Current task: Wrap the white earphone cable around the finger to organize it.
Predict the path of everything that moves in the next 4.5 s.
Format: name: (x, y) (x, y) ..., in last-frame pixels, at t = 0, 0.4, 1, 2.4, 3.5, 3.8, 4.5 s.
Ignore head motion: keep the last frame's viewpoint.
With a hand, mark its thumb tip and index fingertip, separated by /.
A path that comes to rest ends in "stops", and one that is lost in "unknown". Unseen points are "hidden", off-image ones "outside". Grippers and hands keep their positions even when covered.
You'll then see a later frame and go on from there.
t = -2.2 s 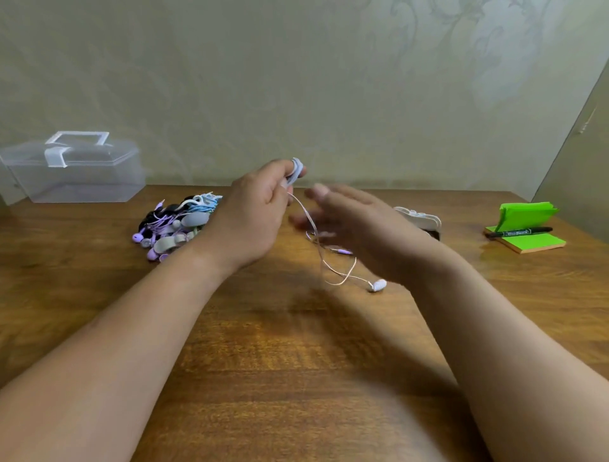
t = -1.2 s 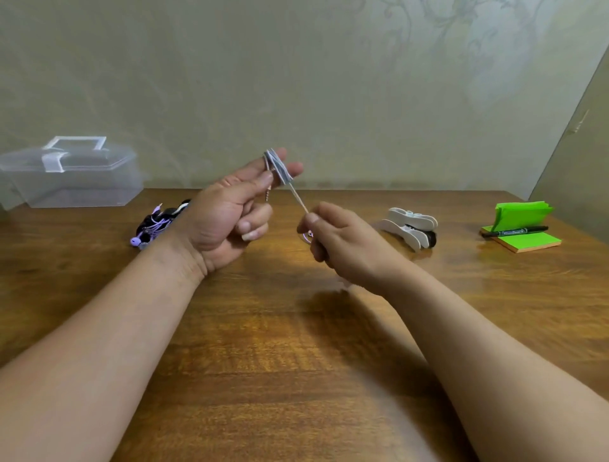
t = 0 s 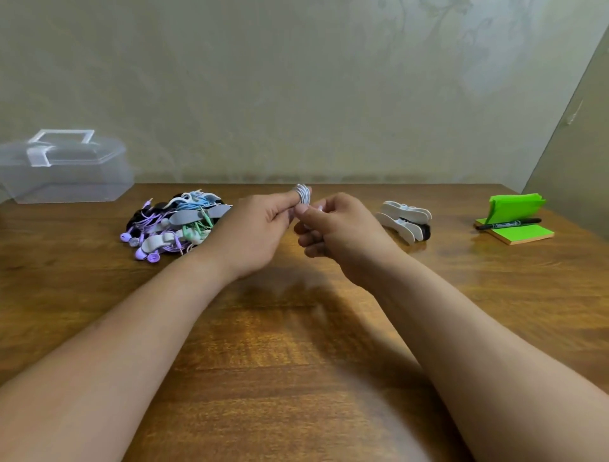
white earphones: (304, 195) (302, 210) (311, 221) (297, 206) (296, 190) (302, 191) (276, 183)
light grey cable tie: (399, 227) (399, 227) (399, 227) (381, 218) (322, 211) (323, 215) (282, 188)
left hand: (289, 209)/(309, 206) (301, 216)/(318, 221) (316, 222)/(327, 236) (299, 205)/(308, 211) (280, 200)/(295, 206) (294, 203)/(304, 210) (273, 198)/(287, 197)
right hand: (299, 207)/(303, 221) (307, 198)/(319, 205) (301, 192)/(331, 210) (379, 228)/(388, 229) (311, 199)/(308, 209) (323, 192)/(310, 208) (292, 218)/(289, 192)

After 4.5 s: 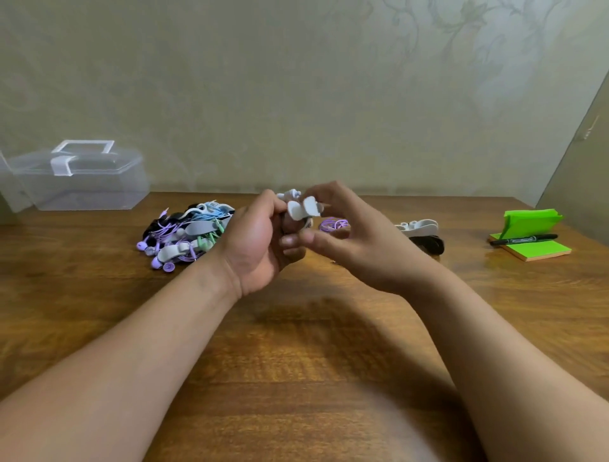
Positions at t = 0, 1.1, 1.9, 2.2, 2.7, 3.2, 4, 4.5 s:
white earphones: (290, 197) (318, 211) (322, 219) (313, 211) (312, 211) (312, 200) (309, 205) (320, 211)
light grey cable tie: (304, 209) (327, 225) (333, 219) (327, 222) (328, 215) (330, 207) (320, 204) (310, 221)
left hand: (288, 211)/(301, 211) (317, 213)/(337, 220) (321, 222)/(332, 224) (308, 214)/(323, 212) (302, 213)/(320, 217) (307, 202)/(326, 208) (305, 205)/(312, 218) (304, 205)/(316, 215)
right hand: (307, 233)/(304, 207) (323, 225)/(325, 208) (327, 224)/(325, 199) (314, 218)/(317, 199) (315, 218)/(326, 217) (313, 211)/(324, 200) (319, 215)/(308, 189) (315, 234)/(311, 208)

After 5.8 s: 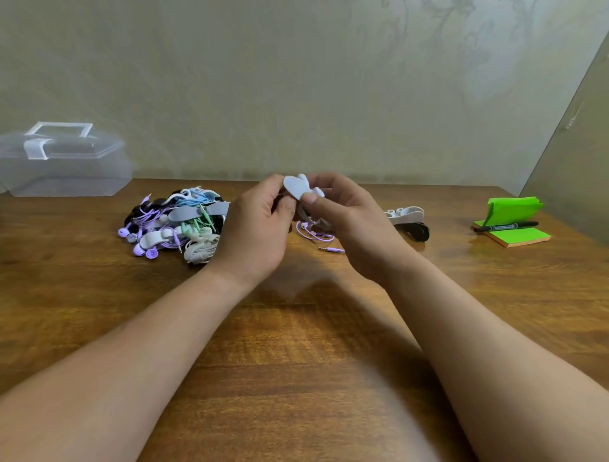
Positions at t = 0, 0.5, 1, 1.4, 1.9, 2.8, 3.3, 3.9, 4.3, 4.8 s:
white earphones: (312, 195) (308, 193) (316, 192) (311, 193) (301, 190) (299, 195) (289, 188) (305, 192) (304, 191) (298, 199)
light grey cable tie: (299, 189) (302, 194) (303, 183) (301, 186) (293, 189) (282, 200) (296, 202) (304, 201) (304, 199) (302, 204)
left hand: (292, 193)/(302, 192) (291, 200)/(285, 206) (304, 202)/(305, 198) (305, 201)/(299, 203) (300, 193)/(294, 204) (307, 198)/(290, 191) (290, 194)/(287, 187) (296, 214)/(300, 194) (301, 201)/(301, 187) (294, 200)/(301, 193)
right hand: (308, 198)/(301, 191) (313, 195)/(298, 189) (329, 187)/(318, 183) (323, 195)/(312, 185) (316, 188)/(304, 190) (312, 190)/(310, 201) (289, 206)/(299, 193) (290, 210)/(313, 196) (292, 210)/(310, 195) (296, 209)/(310, 193)

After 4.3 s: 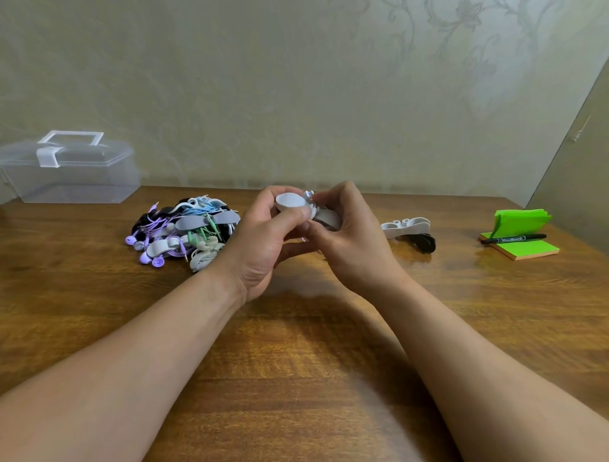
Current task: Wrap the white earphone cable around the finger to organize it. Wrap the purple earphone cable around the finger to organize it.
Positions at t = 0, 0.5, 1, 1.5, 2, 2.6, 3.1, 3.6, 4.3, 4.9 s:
white earphones: (310, 201) (303, 209) (304, 202) (300, 207) (257, 234) (215, 225) (184, 237) stops
light grey cable tie: (310, 210) (308, 215) (306, 212) (303, 217) (260, 224) (217, 225) (182, 226) stops
light purple earphones with inline remote: (321, 246) (321, 246) (321, 246) (321, 246) (321, 246) (321, 246) (318, 241) (366, 239) (351, 249) (373, 243)
left hand: (307, 212)/(307, 197) (300, 210)/(307, 204) (308, 210)/(305, 198) (302, 205)/(299, 201) (214, 152)/(222, 171) (197, 180)/(203, 198) (302, 230)/(307, 231) (342, 268)/(341, 250) (321, 239)/(325, 237) (325, 242)/(323, 211)
right hand: (299, 220)/(317, 205) (302, 219)/(316, 203) (303, 218)/(312, 189) (295, 224)/(311, 191) (273, 245)/(283, 228) (216, 234)/(214, 213) (344, 260)/(350, 260) (404, 146)/(412, 154) (337, 225)/(338, 228) (383, 191)/(377, 182)

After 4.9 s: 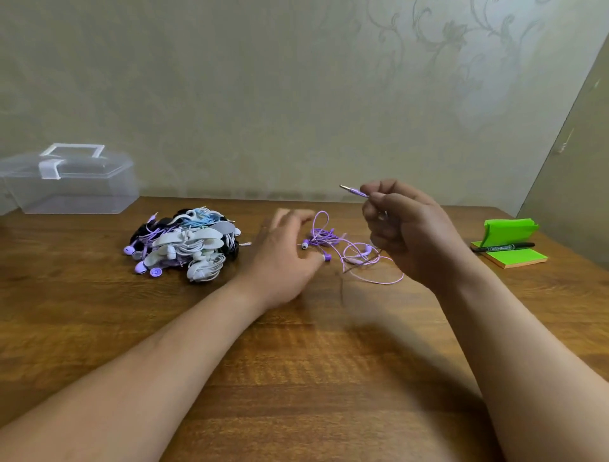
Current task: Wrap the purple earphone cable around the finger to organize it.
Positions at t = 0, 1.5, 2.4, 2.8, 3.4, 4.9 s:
light purple earphones with inline remote: (359, 253) (306, 235) (329, 241) (309, 207) (335, 256) (295, 214)
left hand: (318, 252)/(317, 222) (304, 233)/(313, 211) (307, 234)/(338, 217) (288, 200)/(299, 175) (305, 255)/(329, 242) (285, 211)/(297, 212)
right hand: (373, 203)/(367, 194) (318, 249)/(311, 263) (334, 225)/(335, 235) (333, 225)/(329, 248) (342, 222)/(339, 230) (279, 244)/(285, 217)

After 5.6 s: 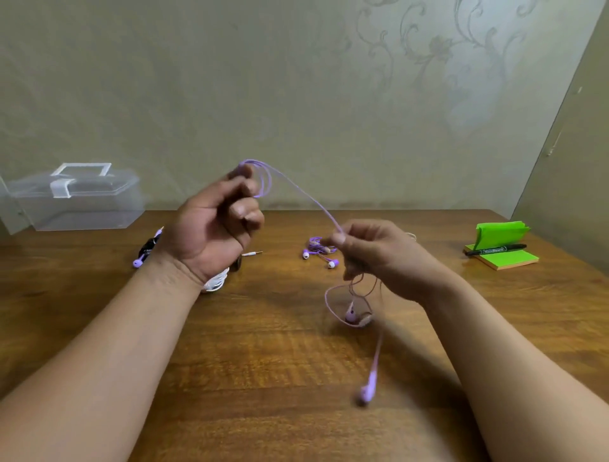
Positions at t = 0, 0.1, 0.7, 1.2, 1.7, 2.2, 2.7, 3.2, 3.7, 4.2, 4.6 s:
light purple earphones with inline remote: (319, 211) (302, 228) (313, 200) (236, 190) (330, 235) (300, 242) (275, 229) (303, 272) (315, 276) (293, 227) (273, 224)
left hand: (244, 184)/(250, 173) (227, 183)/(224, 173) (167, 75)/(147, 40) outside (285, 176)/(306, 175) (285, 235)/(308, 215) (267, 232)/(277, 212) (296, 253)/(316, 244) (313, 273)/(327, 261) (283, 225)/(299, 213) (267, 229)/(272, 211)
right hand: (332, 241)/(327, 250) (329, 257)/(320, 264) (424, 280)/(423, 310) (398, 200)/(398, 183) (369, 116)/(354, 140) (323, 180)/(316, 195) (290, 250)/(286, 262) (309, 237)/(308, 254) (321, 219)/(326, 236) (301, 232)/(292, 237) (280, 252)/(281, 269)

